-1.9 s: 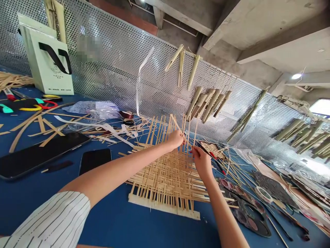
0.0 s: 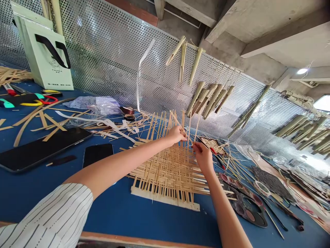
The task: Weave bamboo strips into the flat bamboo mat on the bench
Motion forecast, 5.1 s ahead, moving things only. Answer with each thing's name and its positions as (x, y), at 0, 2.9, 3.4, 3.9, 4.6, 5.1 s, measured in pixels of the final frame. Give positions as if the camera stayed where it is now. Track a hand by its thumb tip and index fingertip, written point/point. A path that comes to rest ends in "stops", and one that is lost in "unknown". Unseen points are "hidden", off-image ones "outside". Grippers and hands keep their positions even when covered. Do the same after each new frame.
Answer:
thin bamboo strip: (186, 134) (176, 143) (177, 143) (177, 143) (179, 145) (179, 145)
right hand: (194, 146)/(192, 144) (188, 156)/(186, 154) (188, 156)/(186, 154) (188, 156)/(186, 155) (189, 156)/(189, 157) (189, 155)/(189, 155)

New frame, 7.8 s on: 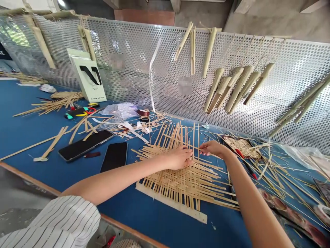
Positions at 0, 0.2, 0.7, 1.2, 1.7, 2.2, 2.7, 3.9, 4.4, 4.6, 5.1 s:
thin bamboo strip: (194, 147) (193, 146) (197, 144) (198, 145) (201, 146) (197, 143) (199, 136) (197, 136) (197, 136) (197, 135) (194, 134)
left hand: (194, 162)/(195, 154) (194, 162)/(194, 154) (194, 160)/(193, 155) (193, 157)/(195, 150) (192, 157)/(192, 152) (191, 155)/(194, 151) (193, 153)/(197, 146) (199, 155)/(205, 144) (198, 154)/(204, 144) (194, 147)/(203, 142) (192, 141)/(193, 133)
right hand: (201, 153)/(199, 151) (200, 153)/(198, 152) (202, 153)/(201, 150) (199, 149)/(196, 146) (200, 150)/(201, 148) (200, 148)/(199, 145) (205, 143)/(201, 141) (209, 144)/(202, 140) (205, 143)/(202, 140) stops

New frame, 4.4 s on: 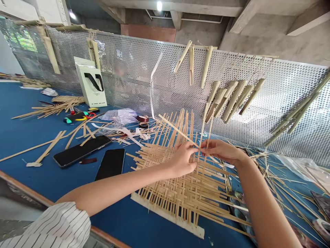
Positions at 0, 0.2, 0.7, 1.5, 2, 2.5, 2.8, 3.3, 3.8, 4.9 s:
left hand: (196, 163)/(202, 153) (192, 156)/(201, 151) (190, 149)/(192, 142) (191, 148)/(185, 133) (191, 149)/(187, 133) (192, 146)/(189, 138) stops
right hand: (203, 153)/(200, 149) (201, 151)/(201, 148) (201, 151)/(202, 149) (200, 152)/(202, 149) (201, 151)/(201, 148) (201, 149)/(198, 146) (201, 149)/(197, 147) (202, 154)/(195, 145) (201, 151)/(197, 147) (201, 153)/(194, 147)

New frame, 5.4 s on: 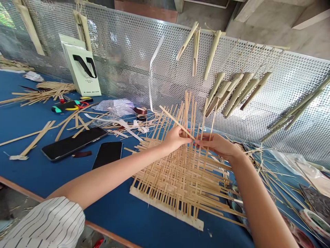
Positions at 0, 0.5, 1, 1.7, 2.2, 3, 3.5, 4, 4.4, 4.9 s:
thin bamboo strip: (192, 137) (192, 138) (195, 139) (213, 145) (217, 147) (217, 145) (217, 145) (217, 145) stops
right hand: (197, 142)/(195, 143) (199, 143)/(194, 142) (212, 155)/(199, 145) (241, 156)/(229, 154) (246, 161)/(234, 156) (244, 158)/(232, 155) (244, 158)/(231, 155) (243, 158)/(231, 154) (243, 157)/(230, 155) (237, 155)/(226, 152)

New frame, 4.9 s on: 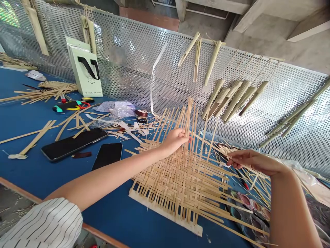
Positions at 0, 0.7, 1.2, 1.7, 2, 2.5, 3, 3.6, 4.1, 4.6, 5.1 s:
left hand: (188, 140)/(191, 138) (191, 138)/(191, 136) (190, 138)/(189, 136) (190, 138)/(189, 136) (191, 138)/(188, 135) (191, 138)/(190, 131) (190, 138)/(191, 133) stops

